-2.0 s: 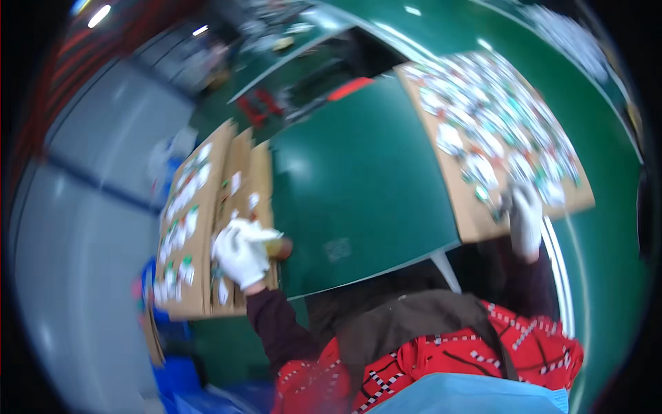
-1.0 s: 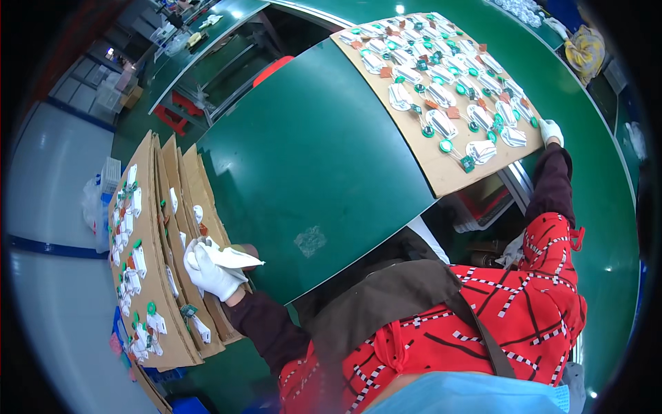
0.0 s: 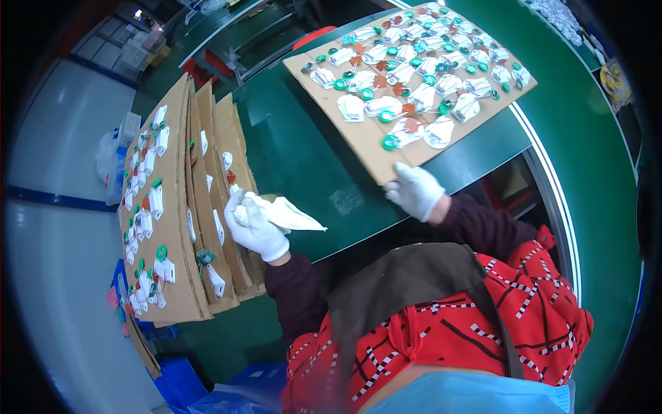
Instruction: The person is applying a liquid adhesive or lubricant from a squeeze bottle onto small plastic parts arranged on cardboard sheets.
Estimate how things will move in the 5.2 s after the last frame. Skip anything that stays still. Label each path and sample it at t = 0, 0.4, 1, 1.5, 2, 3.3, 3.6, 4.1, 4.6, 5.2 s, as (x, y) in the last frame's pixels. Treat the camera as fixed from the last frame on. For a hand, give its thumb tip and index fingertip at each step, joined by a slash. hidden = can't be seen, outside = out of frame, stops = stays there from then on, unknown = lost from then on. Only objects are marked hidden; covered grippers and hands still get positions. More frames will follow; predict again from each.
cardboard sheet of plastic parts: (414, 81) (444, 72) (422, 86) (420, 82) (472, 89) stops
squeeze bottle with green nozzle: (267, 204) (305, 205) (313, 198) (387, 201) (430, 137) (463, 118) (465, 118) (486, 90) (477, 104) (490, 90)
loose white glove rag: (288, 214) (312, 229) (311, 208) (387, 212) (380, 229) (474, 202) (476, 212) (439, 216) (479, 198) (378, 208)
white plastic part with wired board: (407, 130) (399, 131) (375, 146) (362, 140) (457, 126) stops
white plastic part with wired board: (439, 131) (432, 133) (410, 152) (393, 146) (434, 137) stops
white plastic part with wired board: (352, 108) (352, 99) (329, 114) (321, 110) (375, 98) stops
white plastic part with wired board: (384, 107) (384, 99) (360, 114) (350, 110) (416, 99) stops
left hand: (245, 199)/(240, 192) (277, 204)/(262, 207) (265, 193)/(258, 184) (338, 186)/(326, 174) (288, 222)/(302, 176) (446, 192)/(437, 195) (452, 196)/(445, 204) (406, 207)/(402, 208) (450, 186)/(445, 185) (349, 219)/(340, 194)
right hand: (395, 163)/(392, 167) (439, 146)/(423, 144) (530, 65)/(530, 65) (528, 63)/(526, 62) (472, 203)/(427, 195) (478, 109)/(448, 100) (479, 106)/(452, 97) (503, 79)/(476, 72) (492, 96)/(467, 88) (511, 82)/(482, 73)

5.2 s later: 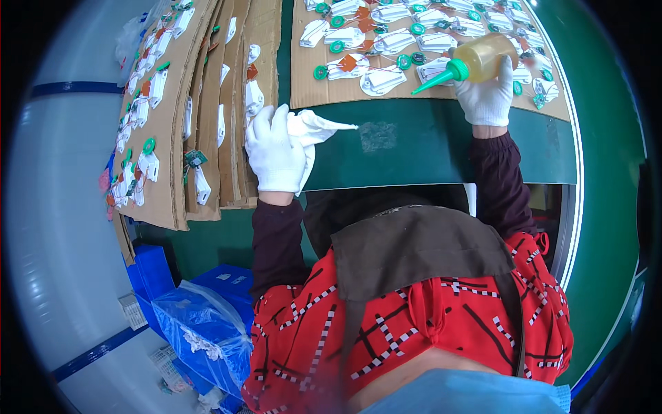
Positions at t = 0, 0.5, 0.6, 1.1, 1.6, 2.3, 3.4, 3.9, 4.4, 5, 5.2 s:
squeeze bottle with green nozzle: (480, 59) (478, 59) (480, 59) (490, 32) (455, 38) (458, 36) (418, 56) (416, 56) (431, 18) (389, 23) (394, 26)
loose white glove rag: (312, 129) (274, 135) (273, 134) (287, 140) stops
white plastic part with wired board: (348, 66) (348, 66) (348, 66) (348, 66) (352, 55) (370, 58) (381, 65) (373, 63) (350, 67) (337, 58) (338, 58)
white plastic part with wired board: (382, 81) (382, 81) (382, 81) (382, 81) (388, 97) (398, 98) (412, 99) (413, 98) (413, 86) stops
left hand: (287, 133)/(283, 110) (315, 84)/(286, 76) (314, 81)/(286, 75) (363, 84)/(353, 68) (359, 90)/(352, 85) (366, 102)/(371, 80) (358, 74)/(353, 73) (355, 77)/(349, 74) (352, 69)/(353, 70) stops
right hand: (507, 60)/(479, 41) (506, 59)/(477, 39) (508, 60)/(479, 39) (531, 45)/(486, 7) (485, 34)/(446, 18) (495, 36)/(453, 16) (436, 39)/(406, 35) (431, 41)/(407, 38) (458, 11)/outside (419, 28)/outside (388, 30)/(389, 7)

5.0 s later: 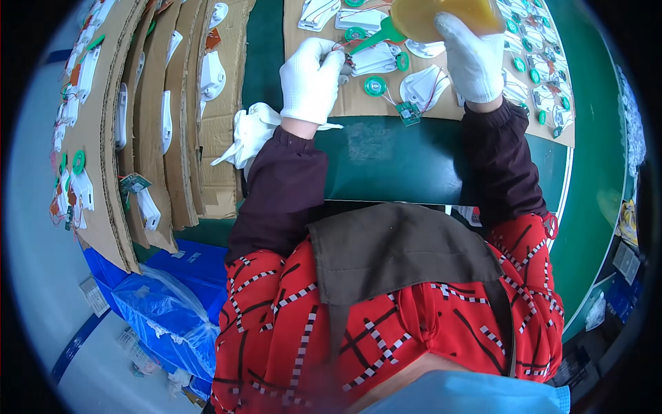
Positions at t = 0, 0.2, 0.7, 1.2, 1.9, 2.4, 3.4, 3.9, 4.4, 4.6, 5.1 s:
squeeze bottle with green nozzle: (437, 14) (436, 16) (431, 22) (448, 16) (426, 5) (431, 3) (427, 7) stops
right hand: (479, 39)/outside (429, 20)/outside (420, 31)/outside (468, 65)/(477, 14) (416, 16)/outside (410, 28)/outside (411, 12)/outside (403, 9)/outside (429, 19)/outside (412, 14)/outside (410, 16)/outside

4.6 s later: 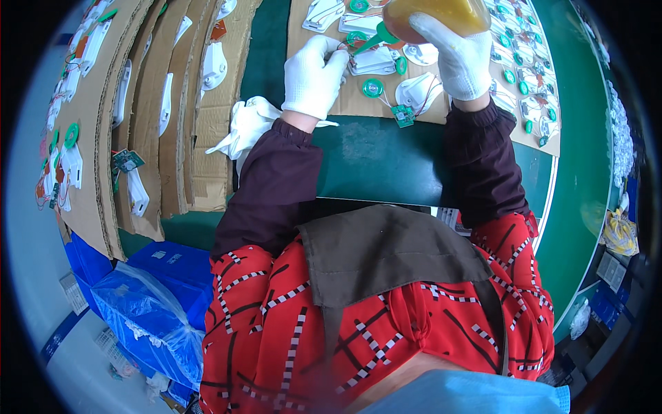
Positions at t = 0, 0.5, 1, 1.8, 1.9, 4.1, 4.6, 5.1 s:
squeeze bottle with green nozzle: (428, 16) (428, 16) (427, 16) (420, 33) (419, 32) (425, 24) (419, 23) (512, 17)
right hand: (414, 20)/outside (411, 22)/outside (409, 23)/outside (392, 66)/(417, 2) (390, 65)/outside (401, 45)/outside (416, 51)/outside (560, 51)/(537, 1)

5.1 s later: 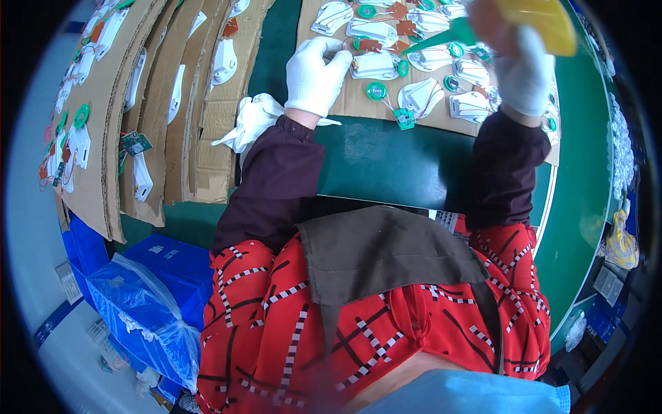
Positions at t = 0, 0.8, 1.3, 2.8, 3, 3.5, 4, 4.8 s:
squeeze bottle with green nozzle: (512, 25) outside outside hidden outside stops
white plastic part with wired board: (332, 18) (337, 19) (342, 26) stops
left hand: (347, 51)/(341, 48) (331, 32)/(321, 29) (325, 28)/(316, 28) (310, 27)/(306, 27) stops
right hand: (557, 57)/(537, 10) (518, 1)/outside outside unknown

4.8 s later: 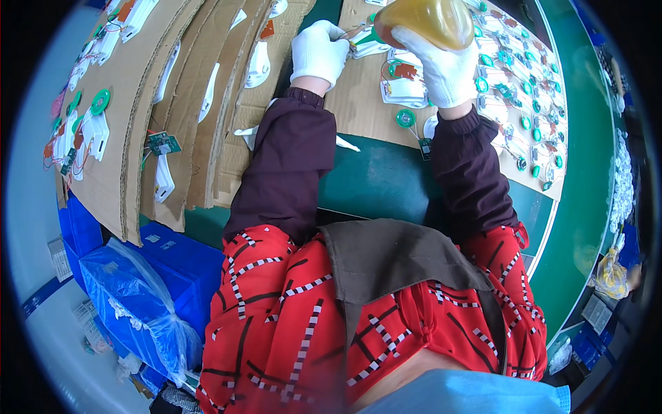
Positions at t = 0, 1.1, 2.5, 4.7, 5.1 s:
squeeze bottle with green nozzle: (421, 22) (556, 49) (484, 41) (478, 42) (566, 73)
white plastic part with wired board: (403, 57) (403, 57) (416, 57) (416, 57) (422, 55)
left hand: (345, 40)/(341, 38) (331, 26)/(328, 6) (388, 44)/(383, 42) (391, 45)/(387, 41) (399, 39)/(393, 33)
right hand: (396, 35)/(415, 4) (573, 56)/(575, 36) (464, 39)/(487, 16) (456, 42)/(480, 15) (579, 72)/(581, 54)

